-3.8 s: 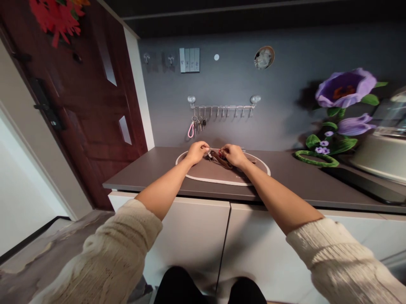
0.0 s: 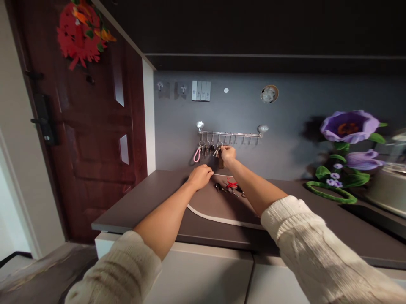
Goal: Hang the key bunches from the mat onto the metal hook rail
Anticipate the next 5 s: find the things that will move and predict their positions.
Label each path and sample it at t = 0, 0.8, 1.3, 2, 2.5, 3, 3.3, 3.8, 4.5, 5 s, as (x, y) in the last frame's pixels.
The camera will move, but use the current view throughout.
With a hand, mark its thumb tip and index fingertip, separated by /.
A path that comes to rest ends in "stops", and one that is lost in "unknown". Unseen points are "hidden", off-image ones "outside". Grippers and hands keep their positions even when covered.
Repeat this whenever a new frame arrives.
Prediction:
small black-headed key bunch: (218, 187) (218, 187) (218, 187) (219, 187) (217, 179) (217, 176) (217, 176) (219, 177) (225, 175) (230, 170)
left hand: (212, 172)/(212, 175) (214, 181)/(217, 179) (217, 189)/(221, 184) (220, 184)/(215, 190) (216, 173)/(217, 178) (215, 169)/(217, 171) (215, 168)/(218, 170) (213, 168)/(215, 167) (222, 176)/(220, 176) (220, 183)/(222, 186)
right hand: (221, 146)/(219, 147) (225, 163)/(224, 161) (228, 177)/(225, 175) (227, 178)/(223, 178) (225, 179)/(222, 177) (222, 176)/(220, 176) (218, 180)/(219, 178) (221, 176)/(220, 176) (228, 169)/(227, 171) (231, 166)/(230, 168)

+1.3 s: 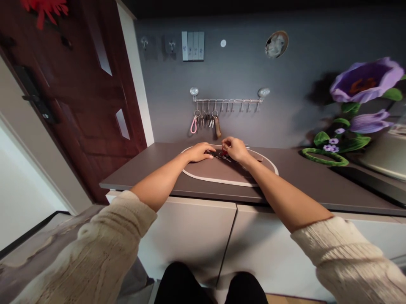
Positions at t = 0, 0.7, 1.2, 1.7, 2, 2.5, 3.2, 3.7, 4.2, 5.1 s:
small black-headed key bunch: (214, 155) (215, 155) (213, 147) (213, 145) (212, 144) (214, 145) (220, 143) (225, 138) (225, 116) (224, 119)
left hand: (213, 157)/(217, 152) (215, 152)/(211, 157) (212, 142)/(212, 146) (211, 137)/(213, 139) (211, 137)/(213, 139) (209, 137)/(210, 136) (217, 144)/(216, 144) (216, 151)/(218, 154) stops
right hand: (224, 145)/(221, 144) (223, 147)/(219, 147) (220, 147)/(218, 146) (217, 144)/(216, 145) (213, 147)/(215, 146) (216, 144)/(216, 144) (223, 137)/(222, 139) (227, 134)/(226, 137) (228, 111)/(226, 112) (226, 114)/(223, 116)

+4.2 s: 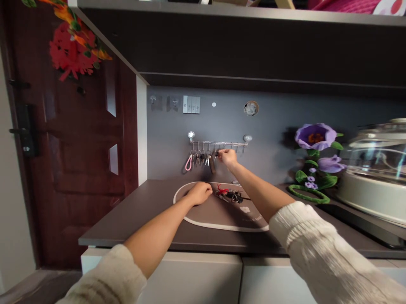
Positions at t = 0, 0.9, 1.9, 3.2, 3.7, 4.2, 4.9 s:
left hand: (211, 191)/(213, 194) (211, 191)/(213, 195) (213, 191)/(212, 192) (210, 181)/(212, 183) (210, 176)/(211, 177) (219, 178)/(217, 179) (218, 175)/(217, 176)
right hand: (219, 152)/(217, 152) (217, 153)/(215, 155) (225, 176)/(223, 178) (224, 184)/(222, 184) (221, 181)/(219, 181) (219, 182)/(219, 182) (225, 176)/(225, 176)

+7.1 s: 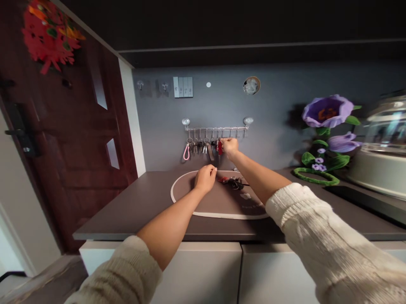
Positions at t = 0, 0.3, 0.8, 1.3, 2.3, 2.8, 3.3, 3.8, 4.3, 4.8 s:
small silver key on a ring: (236, 170) (236, 170) (236, 170) (236, 170) (236, 170) (238, 170) (238, 169) (239, 169) (230, 164) (220, 171)

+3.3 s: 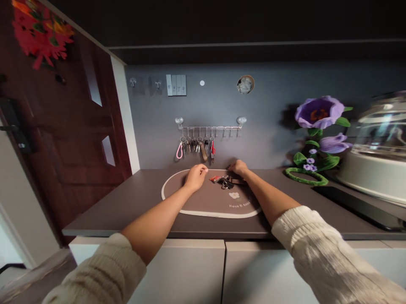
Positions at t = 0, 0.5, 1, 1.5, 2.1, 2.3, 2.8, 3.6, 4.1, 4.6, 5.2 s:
small silver key on a ring: (230, 168) (230, 168) (220, 163) (210, 170) (208, 167) (212, 159) (220, 142) (217, 141) (218, 144) stops
left hand: (206, 170)/(208, 172) (205, 170)/(207, 172) (206, 168)/(208, 169) (207, 166)/(208, 169) (206, 164)/(206, 164) (207, 166)/(207, 168) (207, 168)/(207, 171) (207, 169)/(208, 171) (207, 169)/(208, 171) (211, 170)/(213, 171) (220, 181)/(227, 181)

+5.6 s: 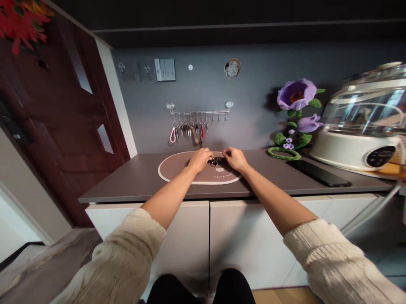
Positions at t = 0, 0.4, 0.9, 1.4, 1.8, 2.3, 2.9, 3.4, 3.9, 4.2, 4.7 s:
black key bunch with large ring: (215, 160) (213, 159) (212, 155) (212, 155) (215, 154) (218, 148) (217, 128) (214, 129) stops
left hand: (211, 158)/(214, 159) (212, 154)/(214, 155) (212, 148)/(211, 149) (213, 146)/(211, 146) (215, 148)/(213, 147) (208, 146)/(209, 147) (206, 149)/(208, 151) stops
right hand: (225, 155)/(222, 155) (225, 154)/(222, 155) (219, 149)/(218, 149) (214, 151)/(212, 149) (217, 147)/(217, 149) (220, 141)/(220, 144) (219, 119)/(220, 121) (216, 119)/(217, 121) (217, 124)/(217, 125) (216, 125)/(217, 127) (219, 142)/(219, 141)

